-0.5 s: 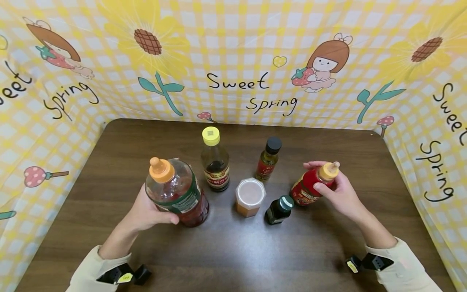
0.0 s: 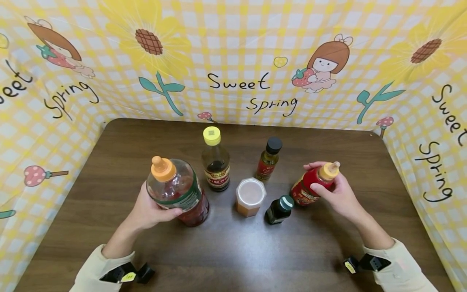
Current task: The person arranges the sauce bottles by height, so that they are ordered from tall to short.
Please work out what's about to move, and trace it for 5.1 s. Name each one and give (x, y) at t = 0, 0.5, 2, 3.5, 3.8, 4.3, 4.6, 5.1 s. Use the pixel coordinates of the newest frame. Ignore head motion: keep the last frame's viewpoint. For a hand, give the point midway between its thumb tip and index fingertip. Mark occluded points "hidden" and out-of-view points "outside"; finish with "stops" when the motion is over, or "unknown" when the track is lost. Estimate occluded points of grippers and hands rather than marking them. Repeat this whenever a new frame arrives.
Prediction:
large sweet chili sauce bottle with orange nozzle and green label: (180, 194) (168, 178) (168, 114) (169, 107) stops
left hand: (177, 189) (164, 171) (161, 101) (153, 106) (148, 117) (175, 137) (196, 145) (217, 152)

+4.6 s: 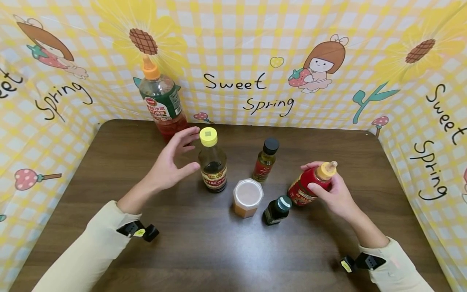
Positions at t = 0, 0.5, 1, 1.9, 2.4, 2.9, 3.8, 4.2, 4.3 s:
dark sauce bottle with yellow cap: (212, 162) (212, 162) (213, 162) (213, 162) (213, 158) (212, 134) (213, 117) (215, 115) (216, 115)
left hand: (192, 146) (214, 153) (217, 153) (216, 155) (216, 149) (212, 124) (215, 107) stops

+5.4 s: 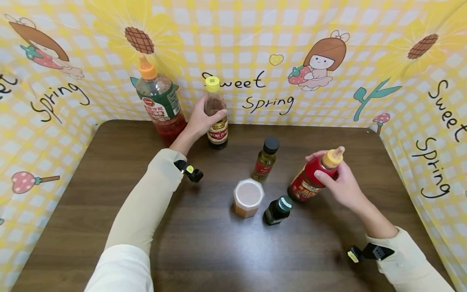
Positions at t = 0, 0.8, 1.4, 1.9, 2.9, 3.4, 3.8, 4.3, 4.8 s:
red squeeze bottle with yellow nozzle: (313, 177) (308, 138) (288, 121) (272, 120) (259, 125) stops
right hand: (304, 163) (294, 124) (272, 109) (257, 109) (245, 114) (243, 115) (243, 115) (247, 106) (265, 105)

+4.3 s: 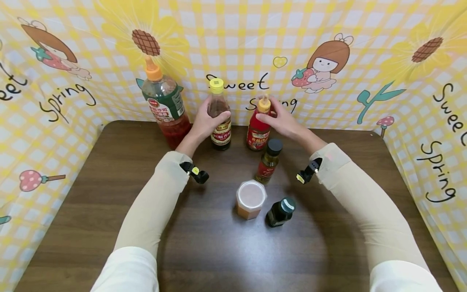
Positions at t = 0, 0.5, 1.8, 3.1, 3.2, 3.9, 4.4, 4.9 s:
slim oil bottle with black cap and red label: (269, 161) (269, 161) (269, 161) (269, 161) (269, 162) (276, 158) (286, 145) (291, 135)
right hand: (250, 107) (269, 107) (254, 161) (252, 160) (252, 160) (261, 152) (271, 139) (276, 129)

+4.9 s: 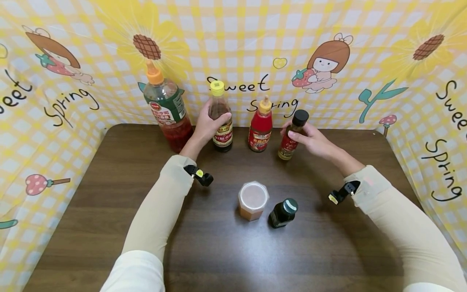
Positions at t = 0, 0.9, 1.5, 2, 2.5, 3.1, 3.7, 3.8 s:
slim oil bottle with black cap and red label: (293, 135) (294, 127) stops
right hand: (277, 130) (279, 121) (279, 120) (281, 120) (283, 120) (298, 129) (307, 156) (307, 161)

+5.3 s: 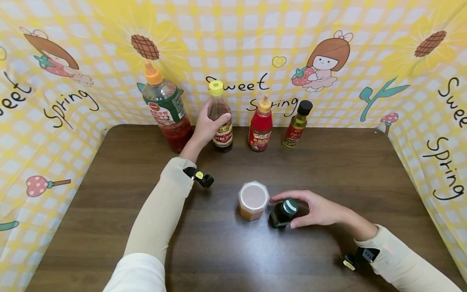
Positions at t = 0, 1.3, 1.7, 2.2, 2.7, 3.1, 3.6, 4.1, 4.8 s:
small dark green bottle: (283, 213) (289, 210) (296, 197) (307, 175) (317, 156) (324, 142) (327, 134) stops
right hand: (273, 211) (274, 211) (281, 198) (292, 174) (303, 153) (309, 137) (314, 128) (309, 128) (314, 126)

